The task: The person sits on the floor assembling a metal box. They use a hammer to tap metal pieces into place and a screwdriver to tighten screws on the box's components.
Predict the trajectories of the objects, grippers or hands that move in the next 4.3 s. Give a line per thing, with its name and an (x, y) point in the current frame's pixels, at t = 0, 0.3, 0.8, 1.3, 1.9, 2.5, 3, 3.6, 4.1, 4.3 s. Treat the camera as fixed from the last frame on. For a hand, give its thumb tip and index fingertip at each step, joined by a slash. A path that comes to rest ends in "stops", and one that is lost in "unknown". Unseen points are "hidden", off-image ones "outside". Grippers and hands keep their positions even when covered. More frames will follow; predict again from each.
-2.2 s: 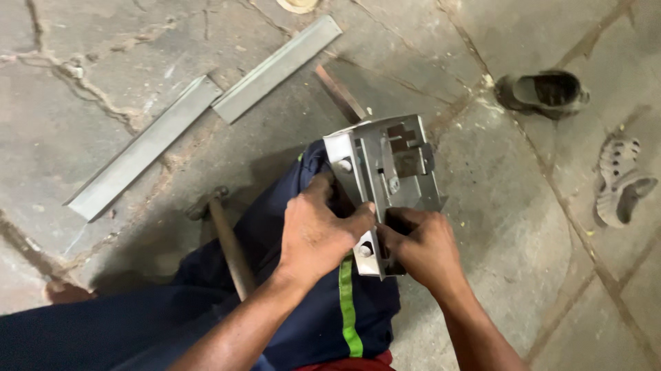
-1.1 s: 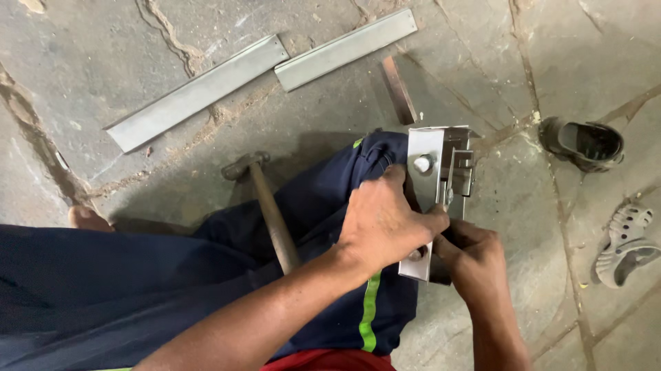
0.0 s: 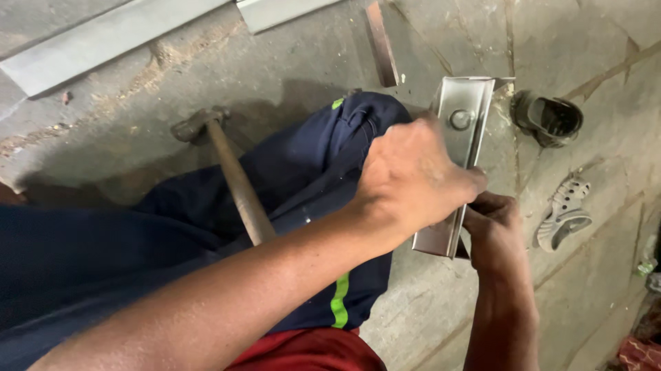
steel box panel with lock: (460, 160) (475, 154) (467, 177) (451, 184) (463, 192) (461, 189) (460, 185) (456, 191) (451, 193) (444, 194)
left hand: (471, 173)/(437, 169) (503, 169)/(449, 152) (499, 201)/(439, 175) (481, 219)/(425, 224) (490, 228)/(431, 229) (486, 232)/(430, 235) (481, 231)/(429, 237) (468, 272)/(412, 241) (467, 266)/(408, 235) (464, 260)/(407, 241)
right hand: (451, 203)/(444, 197) (461, 203)/(453, 200) (456, 213)/(448, 211) (461, 230)/(450, 219) (466, 229)/(461, 227) (465, 234)/(458, 232) (468, 232)/(461, 237) (447, 257)/(436, 237) (439, 265)/(429, 245) (438, 266)/(429, 245)

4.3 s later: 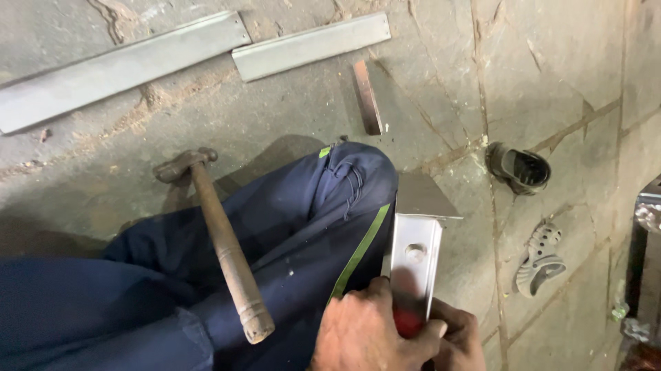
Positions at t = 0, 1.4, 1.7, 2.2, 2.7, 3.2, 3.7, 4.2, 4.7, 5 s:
steel box panel with lock: (417, 253) (400, 263) (403, 266) (402, 264) (410, 263) (386, 262) (138, 178) (145, 149) (137, 159) (154, 160)
metal latch bar with two pins: hidden hidden hidden (397, 253) (379, 243) (346, 244) (80, 183) (101, 158) (97, 152) (124, 156)
left hand: (438, 329)/(383, 304) (416, 313)/(370, 302) (411, 311)/(369, 225) (398, 299)/(375, 222) (372, 301)/(359, 221) (323, 329)/(277, 218) outside (44, 211)/outside outside (22, 229)/outside
right hand: (413, 322)/(403, 299) (402, 312)/(394, 298) (401, 305)/(394, 294) (390, 299)/(383, 296) (369, 309)/(373, 282) (331, 302)/(355, 284) (115, 284)/(172, 248) (123, 244)/(147, 228) (127, 259)/(151, 231) (117, 262)/(150, 243)

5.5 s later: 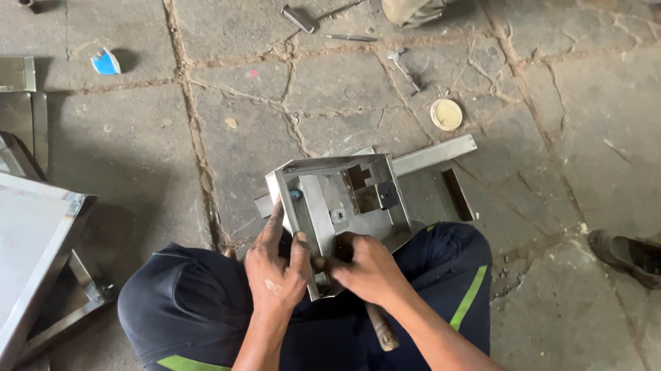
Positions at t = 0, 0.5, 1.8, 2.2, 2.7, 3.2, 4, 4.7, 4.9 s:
steel box panel with lock: (339, 216) (346, 210) (342, 204) (319, 188) (229, 95) (181, 63) (148, 121) (234, 144) (234, 146)
metal latch bar with two pins: (318, 222) (322, 213) (324, 205) (374, 187) (383, 168) (382, 136) (368, 113) stops
left hand: (299, 237)/(276, 200) (305, 232)/(277, 199) (287, 235)/(270, 229) (275, 207)/(261, 200) (208, 132)/(178, 108) (102, 45)/(73, 5) (115, 145)/(107, 159) (160, 148)/(150, 169) (164, 166)/(160, 177)
right hand: (322, 268)/(334, 260) (324, 267)/(335, 261) (337, 226)/(339, 219) (397, 216)/(383, 211) (392, 174)/(388, 181) (375, 145)/(372, 149) (370, 191)/(373, 192) outside outside

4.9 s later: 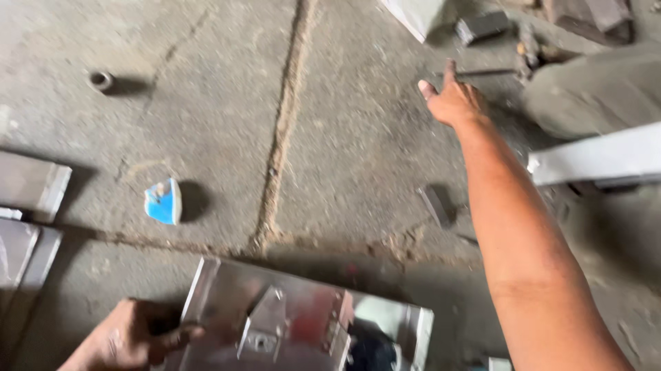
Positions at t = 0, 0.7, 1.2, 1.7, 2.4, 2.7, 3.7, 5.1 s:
steel box panel with lock: (299, 330) (243, 323) outside outside outside outside outside outside
thin round metal file: (485, 72) (403, 137) outside outside outside outside outside hidden
left hand: (198, 333)/(185, 331) (133, 302)/(90, 325) outside/(198, 349) outside outside outside outside outside
right hand: (422, 90)/(454, 66) (408, 162)/(405, 169) unknown

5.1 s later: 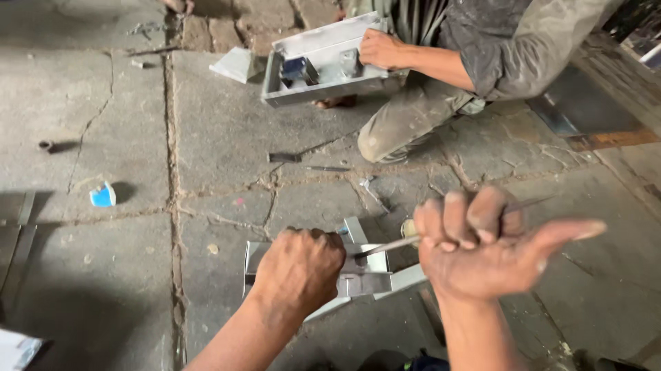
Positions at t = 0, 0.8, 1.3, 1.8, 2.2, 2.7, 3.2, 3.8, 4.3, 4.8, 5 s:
steel box panel with lock: (343, 270) (344, 268) (349, 268) (314, 254) hidden hidden hidden (404, 348) (425, 358) outside (419, 370)
metal latch bar with two pins: (355, 231) (355, 231) (355, 231) (355, 231) (355, 231) (355, 231) (375, 232) (415, 366) outside outside outside
thin round metal file: (439, 232) (379, 251) (378, 248) (534, 225) (303, 241) (335, 250) stops
left hand: (322, 262)/(319, 264) (329, 253)/(319, 263) (329, 263)/(325, 267) (309, 253)/(287, 236) unknown
right hand: (503, 222)/(433, 246) (441, 238)/(410, 258) (452, 217)/(412, 250) (446, 235)/(426, 235) (298, 273)/(285, 268) (351, 283)/(356, 275) (391, 254)/(400, 249) outside/(455, 350) outside outside outside

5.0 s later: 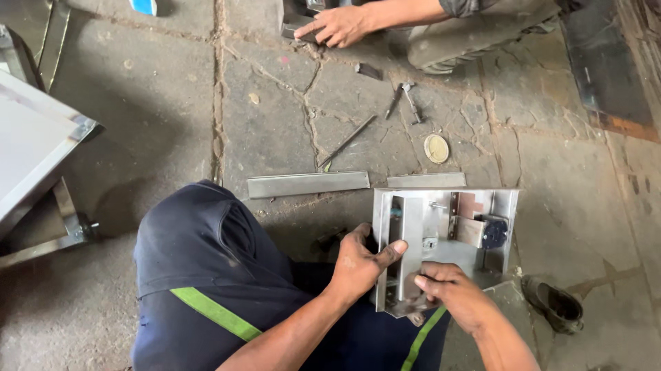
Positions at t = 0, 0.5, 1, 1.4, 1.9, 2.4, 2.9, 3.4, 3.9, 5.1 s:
metal latch bar with two pins: (411, 245) (418, 246) (415, 238) (427, 231) (428, 233) (425, 230) (427, 228) (426, 230) (428, 227) (420, 226)
left hand: (404, 244)/(391, 236) (415, 247)/(394, 239) (409, 251)/(399, 239) (415, 252)/(398, 249) (424, 256)/(403, 249) (424, 251)/(407, 246) (426, 250)/(408, 248) (424, 253)/(406, 254) (428, 250)/(408, 250) (425, 249)/(408, 246)
right hand: (421, 284)/(413, 285) (431, 293)/(417, 287) (425, 279)/(424, 274) (425, 286)/(447, 293) (430, 282)/(441, 284) (432, 283)/(445, 284) (433, 280)/(447, 284) (432, 275)/(451, 279) (437, 277)/(452, 284) (436, 279)/(446, 276)

